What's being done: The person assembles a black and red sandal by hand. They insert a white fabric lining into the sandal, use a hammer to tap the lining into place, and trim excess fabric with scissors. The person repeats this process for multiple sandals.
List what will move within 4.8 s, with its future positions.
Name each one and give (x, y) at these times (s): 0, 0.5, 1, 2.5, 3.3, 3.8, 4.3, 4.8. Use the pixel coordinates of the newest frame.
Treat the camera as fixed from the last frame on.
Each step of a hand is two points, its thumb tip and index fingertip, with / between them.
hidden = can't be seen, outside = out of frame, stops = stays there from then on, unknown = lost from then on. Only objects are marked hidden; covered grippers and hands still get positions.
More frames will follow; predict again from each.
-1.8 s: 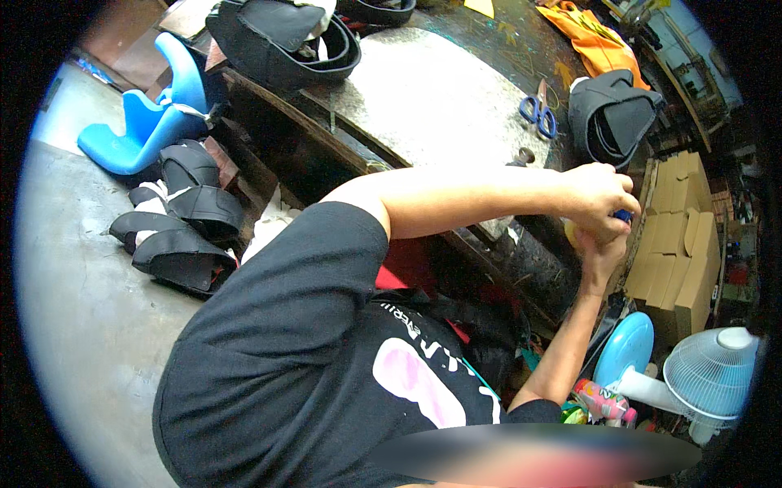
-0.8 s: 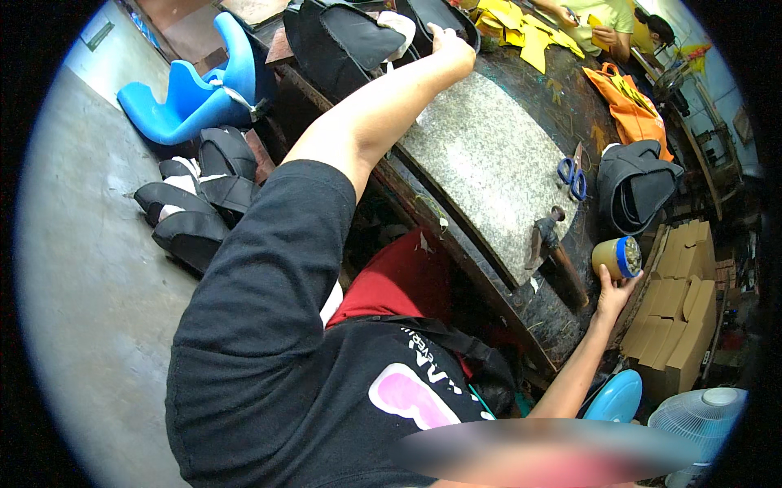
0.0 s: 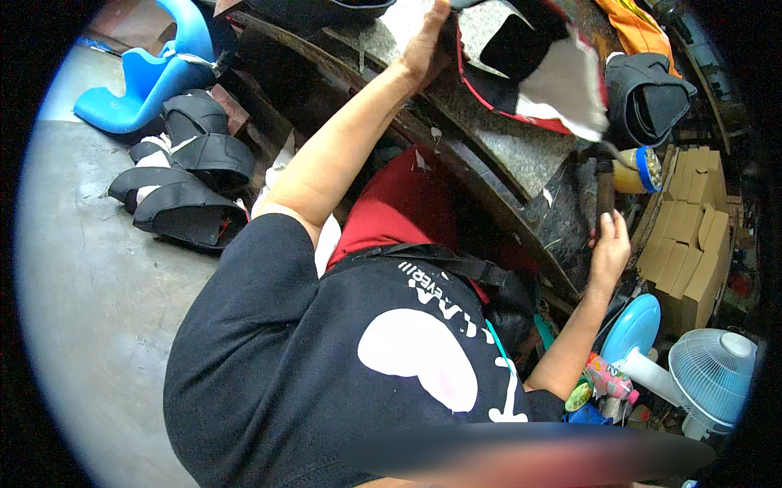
yellow glue jar with blue rim: (637, 171) (637, 171) (637, 171) (637, 171) (637, 171) (637, 171) (635, 207) (635, 206)
hammer with dark wooden handle: (605, 189) (557, 118) (571, 129) (595, 128) (590, 162) (589, 191) stops
black and red sandal upper with white lining: (528, 63) (528, 65) (527, 72) (497, 119) (512, 75) (660, 136) (657, 100) (657, 100)
left hand: (448, 5)/(469, 23) (456, 23)/(441, 2) (451, 21)/(443, 3) (524, 23)/(500, 15) outside (691, 161)/(713, 154) (609, 158)/(641, 175) (642, 140)/(659, 144)
right hand: (602, 210)/(610, 199) (564, 140)/(577, 114) (574, 150)/(587, 124) (592, 159)/(608, 133) (578, 188)/(593, 166) (618, 177)/(665, 181) (618, 205)/(660, 204) (616, 207)/(667, 217)

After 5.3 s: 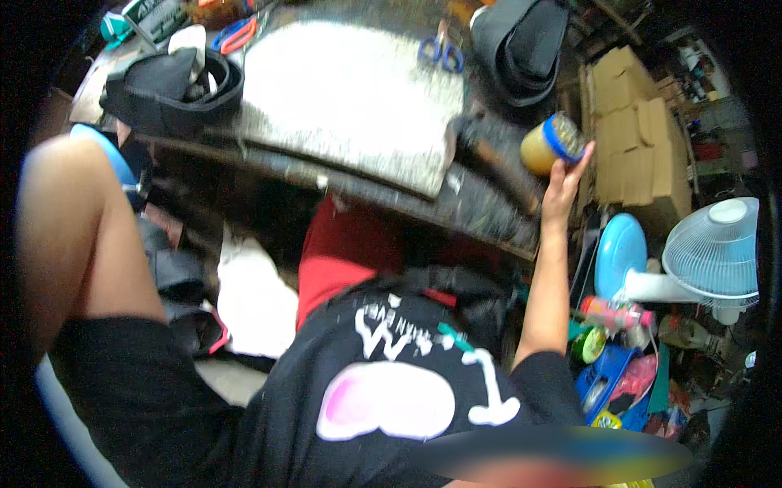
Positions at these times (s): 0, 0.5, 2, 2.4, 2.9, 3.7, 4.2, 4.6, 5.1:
black and red sandal upper with white lining: (162, 87) (162, 87) (162, 87) (206, 82) (395, 103) (329, 84) (338, 79) (281, 46) (270, 55)
black and red sandal upper with white lining: hidden hidden hidden hidden hidden (354, 79) (356, 60) (379, 81) (385, 124)
left hand: (274, 17)/(273, 9) (249, 25)/(250, 16) unknown
right hand: (558, 161)/(593, 144) (561, 158)/(594, 143) (252, 124)/(219, 81) (257, 92)/(251, 70) (548, 35)/(502, 10) (352, 98)/(352, 45) (384, 92)/(378, 80) (373, 154)/(367, 109) (375, 98)/(380, 67)

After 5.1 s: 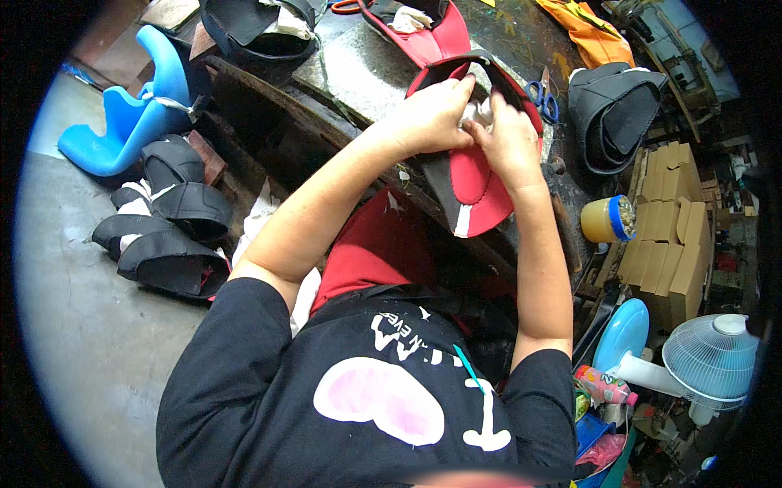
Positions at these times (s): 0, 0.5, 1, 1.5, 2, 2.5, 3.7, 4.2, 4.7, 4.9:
left hand: (471, 139)/(469, 82) (455, 135)/(473, 120) (443, 171)/(449, 170) (473, 178)/(495, 127) (480, 175)/(492, 118) (474, 185)/(496, 124) (487, 154)/(489, 137) (475, 148)/(468, 141) (475, 155)/(485, 141) (463, 164)/(476, 157)
right hand: (473, 116)/(488, 89) (481, 194)/(464, 173) (496, 143)/(492, 103) (533, 197)/(555, 169) (552, 138)/(564, 123) (514, 151)/(516, 153) (498, 189)/(499, 184) (490, 196)/(496, 167) (488, 195)/(485, 184) (486, 195)/(484, 186)

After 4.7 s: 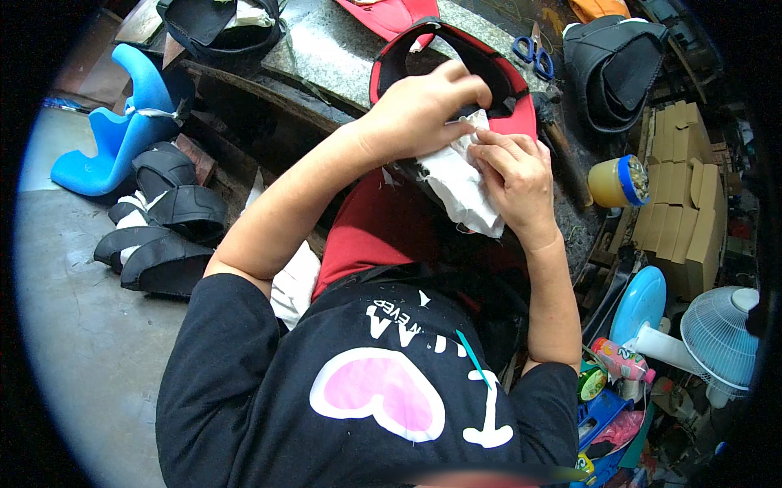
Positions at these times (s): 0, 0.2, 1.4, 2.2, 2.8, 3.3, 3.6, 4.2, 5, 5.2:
black and red sandal upper with white lining: (457, 122) (456, 123) (460, 122) (469, 105) (476, 108) (467, 113) (468, 112) (473, 118) stops
left hand: (464, 119)/(473, 104) (452, 131)/(466, 122) (458, 129)/(470, 93) (447, 103)/(473, 83) (447, 124)/(460, 107) (436, 121)/(446, 89) (437, 127)/(450, 78) (440, 124)/(453, 96) (440, 133)/(437, 118) (438, 136)/(433, 114)
right hand: (483, 162)/(478, 150) (480, 162)/(477, 153) (486, 124)/(504, 113) (514, 86)/(506, 58) (489, 127)/(485, 110) (445, 154)/(466, 106) (465, 113)/(469, 112) (481, 162)/(467, 142) (450, 137)/(465, 123) (452, 133)/(465, 129)

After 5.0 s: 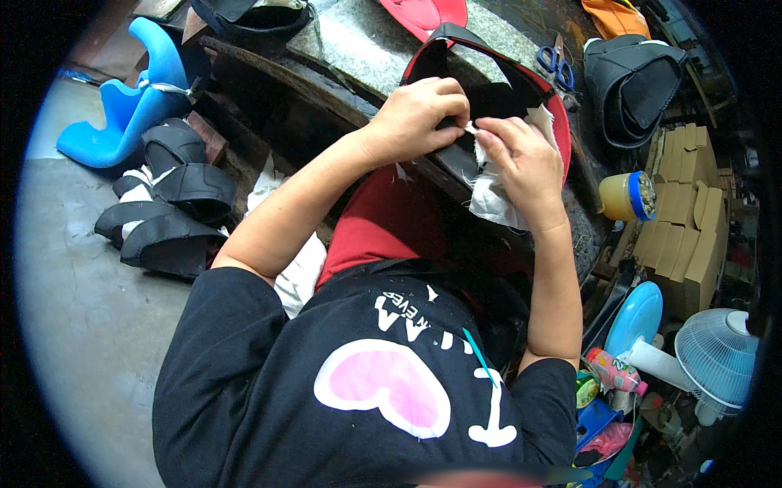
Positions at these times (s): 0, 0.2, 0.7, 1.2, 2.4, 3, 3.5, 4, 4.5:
blue-handled scissors: (556, 63) (556, 63) (556, 63) (556, 63) (556, 63) (556, 63) (556, 63) (554, 55) (597, 80)
left hand: (461, 132)/(460, 117) (460, 135)/(457, 113) (460, 125)/(460, 116) (457, 132)/(465, 121) (441, 141)/(443, 135) (462, 135)/(449, 123) (443, 135)/(449, 121) (456, 141)/(463, 129) (484, 127)/(482, 122)
right hand: (472, 137)/(487, 124) (473, 133)/(486, 130) (493, 114)/(500, 115) (488, 130)/(491, 126) (499, 152)/(493, 138) (492, 159)/(488, 146) (495, 162)/(488, 143) (544, 54)/(568, 65) (589, 105)/(584, 85)

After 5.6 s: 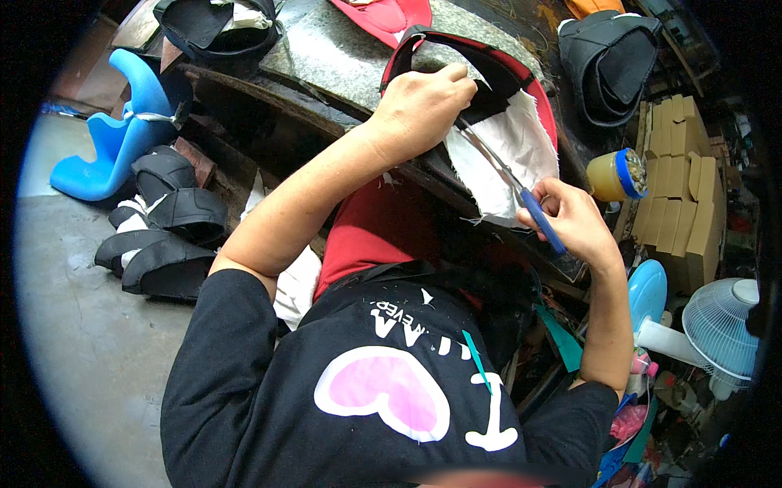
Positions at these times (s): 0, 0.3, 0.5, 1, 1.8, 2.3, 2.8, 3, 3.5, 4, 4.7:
blue-handled scissors: (518, 189) (521, 196) (586, 111) (521, 54) stops
black and red sandal upper with white lining: (477, 122) (478, 123) (487, 119) (457, 131) (471, 133) (440, 133) (442, 132) (441, 134) (442, 138) (442, 135) (453, 131)
left hand: (465, 101)/(462, 95) (465, 86)/(457, 81) (496, 140)/(489, 114) (469, 181)/(451, 145) (474, 156)/(534, 84) (469, 123)/(500, 89) (475, 143)/(489, 111) (468, 143)/(476, 124) (444, 149)/(455, 140) (442, 141)/(455, 128) (463, 155)/(495, 135)
right hand: (514, 215)/(532, 209) (523, 218)/(539, 212) (576, 131)/(583, 138) (540, 58)/(545, 51) (556, 160)/(566, 144) (480, 138)/(500, 127) (508, 150)/(511, 139) (515, 133)/(510, 110) (490, 108)/(494, 102) (477, 119)/(479, 118) (474, 103)/(471, 98)

